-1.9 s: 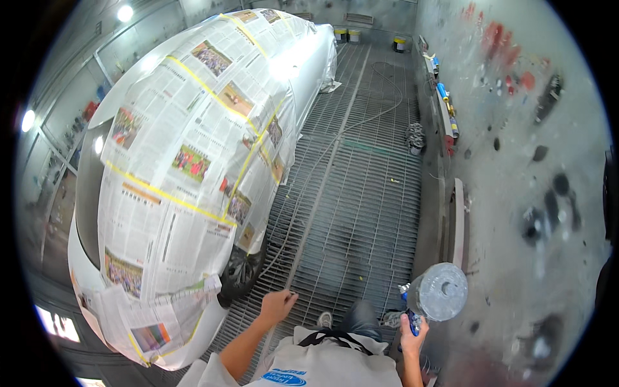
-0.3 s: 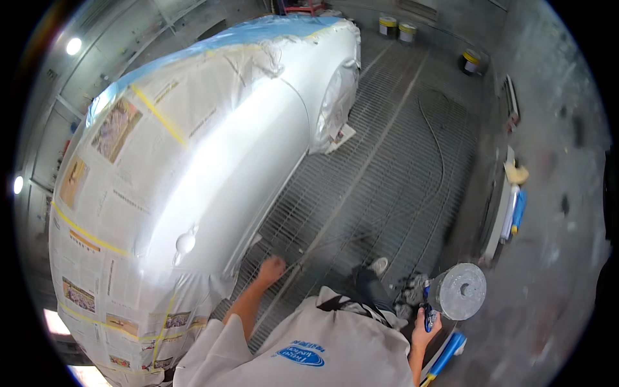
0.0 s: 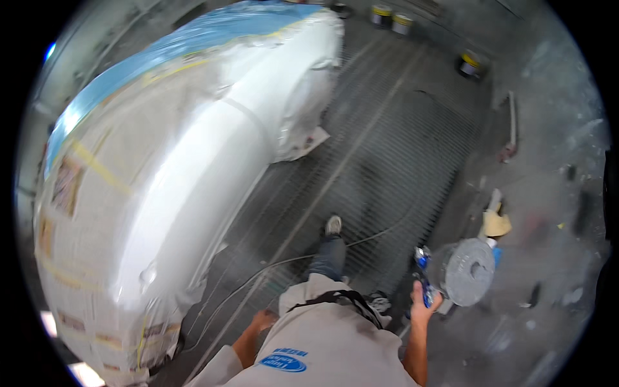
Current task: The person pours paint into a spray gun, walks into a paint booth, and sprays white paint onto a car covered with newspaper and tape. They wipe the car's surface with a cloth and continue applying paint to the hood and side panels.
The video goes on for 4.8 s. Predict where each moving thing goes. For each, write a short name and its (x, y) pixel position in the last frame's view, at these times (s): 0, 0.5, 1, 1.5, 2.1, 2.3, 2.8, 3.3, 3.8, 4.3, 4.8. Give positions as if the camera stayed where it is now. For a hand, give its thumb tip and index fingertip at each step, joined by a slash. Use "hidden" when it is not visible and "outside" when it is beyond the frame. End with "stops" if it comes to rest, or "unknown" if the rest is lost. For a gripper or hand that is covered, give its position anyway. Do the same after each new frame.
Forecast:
blue spray gun with grey cup: (443, 274) (478, 182) (481, 155) (473, 161) (478, 152) (486, 137) (484, 111) (451, 79) (242, 113) hidden hidden
grey air hose with metal coupling: (397, 221) (397, 221) (397, 221) (397, 221) (421, 122) (431, 101) (442, 96) (454, 194) (356, 338) (181, 364) outside
left hand: (276, 316)/(277, 317) (320, 151)/(321, 152) (392, 111)/(390, 113) (418, 135)/(414, 136) (419, 124)/(415, 124) (425, 102)/(427, 100) (439, 112)/(439, 104) (474, 229)/(467, 221) (369, 319)/(343, 330) (178, 353)/(167, 357) outside
right hand: (419, 283)/(424, 288) (458, 185)/(461, 187) (467, 152)/(469, 153) (457, 160)/(461, 160) (464, 150)/(467, 151) (472, 135)/(475, 138) (479, 121)/(479, 120) (456, 103)/(456, 101) (286, 165)/(313, 158) unknown

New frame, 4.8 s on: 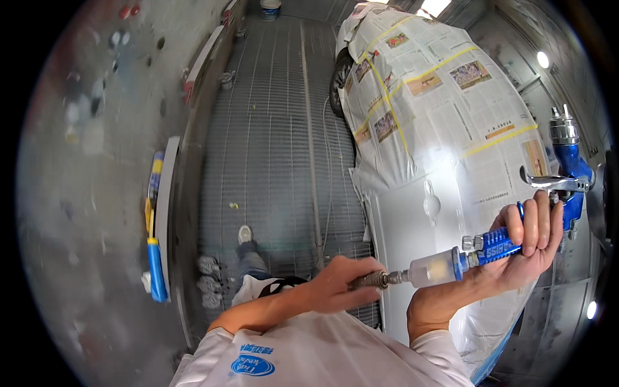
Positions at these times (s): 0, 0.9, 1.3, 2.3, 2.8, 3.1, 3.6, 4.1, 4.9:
blue spray gun with grey cup: (566, 189) outside outside (324, 38) (319, 39) stops
grey air hose with metal coupling: (368, 281) (344, 73) (457, 9) (277, 8) (274, 27) (278, 28) (280, 30) (278, 30) (277, 41)
left hand: (379, 297)/(383, 282) (340, 84)/(350, 92) (332, 62)/(320, 80) (292, 86)/(297, 93) (300, 86)/(302, 91) (302, 85)/(304, 91) (304, 86)/(306, 90) (301, 88)/(304, 92) (302, 92)/(307, 95)
right hand: (561, 208)/(547, 237) (456, 11)/(450, 17) outside (308, 39)/(306, 47) (307, 42)/(306, 48) (309, 43)/(308, 49) stops

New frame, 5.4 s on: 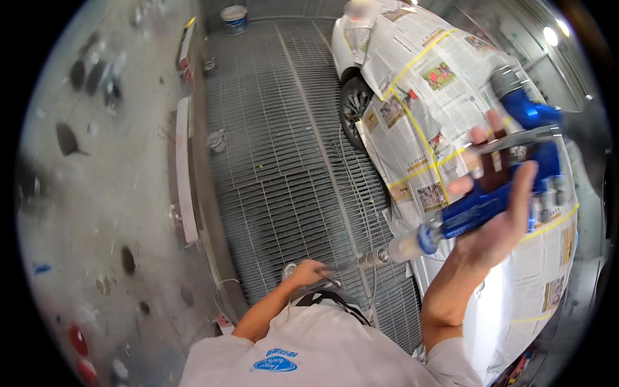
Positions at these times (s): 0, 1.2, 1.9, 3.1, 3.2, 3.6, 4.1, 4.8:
blue spray gun with grey cup: (530, 145) (367, 34) (363, 44) (405, 212) (414, 227) (446, 280) (444, 315) (439, 357)
grey air hose with metal coupling: (343, 266) (294, 99) (314, 167) (365, 289) (372, 301) (382, 337) (378, 337) (375, 375)
left hand: (327, 274)/(326, 271) (283, 93)/(283, 87) (304, 105)/(318, 107) (385, 257)/(381, 253) (395, 269)/(392, 266) (420, 304)/(416, 306) (431, 318)/(425, 320) (423, 357)/(415, 363)
right hand: (537, 167)/(513, 120) (343, 36)/(345, 27) (339, 50)/(360, 58) (361, 365)/(367, 368) (355, 385)/outside outside outside outside

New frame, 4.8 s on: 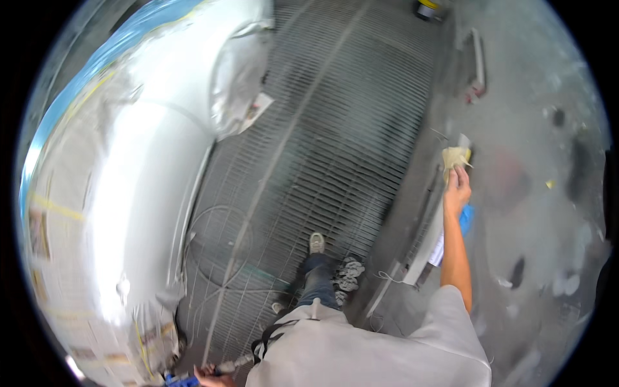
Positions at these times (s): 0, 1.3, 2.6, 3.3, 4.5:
blue spray gun with grey cup: (180, 380) outside outside outside outside
grey air hose with metal coupling: (240, 361) (183, 359) outside outside outside
pale yellow wiping cloth: (455, 160) outside hidden outside outside
left hand: (191, 367)/(200, 372) outside outside outside outside
right hand: (454, 171)/(457, 167) outside outside outside outside

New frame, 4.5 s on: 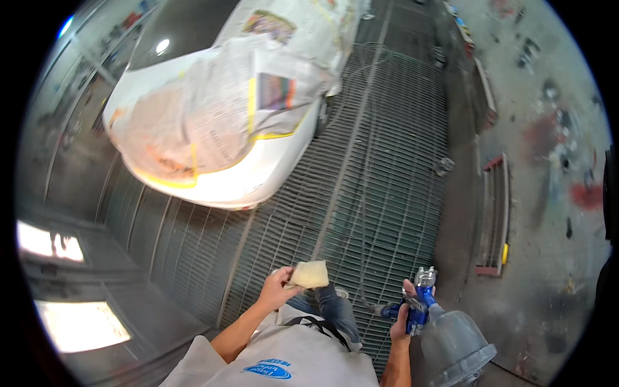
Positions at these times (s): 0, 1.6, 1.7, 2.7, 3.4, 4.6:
blue spray gun with grey cup: (430, 314) (242, 247) (248, 247) (312, 240) (326, 235) (310, 247)
grey air hose with metal coupling: (366, 302) (259, 288) (262, 287) (309, 273) (322, 262) hidden
pale yellow wiping cloth: (309, 275) (239, 272) (234, 269) (244, 192) (289, 139) (223, 188)
left hand: (300, 287)/(295, 264) (237, 273)/(237, 268) (232, 269)/(232, 264) (254, 203)/(264, 194) (290, 159)/(298, 148) (235, 198)/(250, 194)
right hand: (406, 305)/(426, 287) (247, 261)/(245, 259) (252, 262)/(250, 259) (308, 250)/(305, 245) (322, 243)/(316, 241) (306, 256)/(303, 251)

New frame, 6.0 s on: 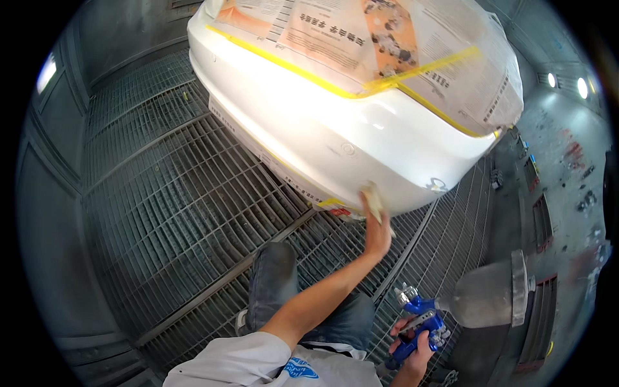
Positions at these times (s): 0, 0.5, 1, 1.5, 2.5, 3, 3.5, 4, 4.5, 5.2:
blue spray gun with grey cup: (437, 312) (464, 283) (487, 257) (479, 241) (485, 250) (478, 255) (466, 252) (478, 256) (477, 234) (487, 244)
grey air hose with metal coupling: hidden (385, 363) (429, 359) (444, 351) (436, 345) (432, 343) (430, 344) (434, 349) (443, 340) (431, 337)
pale yellow wiping cloth: (373, 201) (298, 266) (222, 286) (213, 288) (196, 295) (187, 294) stops
left hand: (381, 209)/(361, 195) (292, 261)/(298, 259) (206, 276)/(210, 270) (199, 278)/(203, 274) (182, 286)/(185, 281) (174, 286)/(177, 281) (171, 287)/(175, 281) (175, 285)/(180, 279) (174, 289)/(178, 284) (173, 289)/(177, 283)
right hand: (427, 332)/(411, 315) (451, 298)/(446, 287) (480, 273)/(469, 264) (478, 256)/(463, 252) (480, 264)/(468, 259) (472, 267)/(461, 261) (458, 266)/(450, 262) (472, 269)/(462, 263) (472, 249)/(461, 245) (482, 256)/(472, 252)

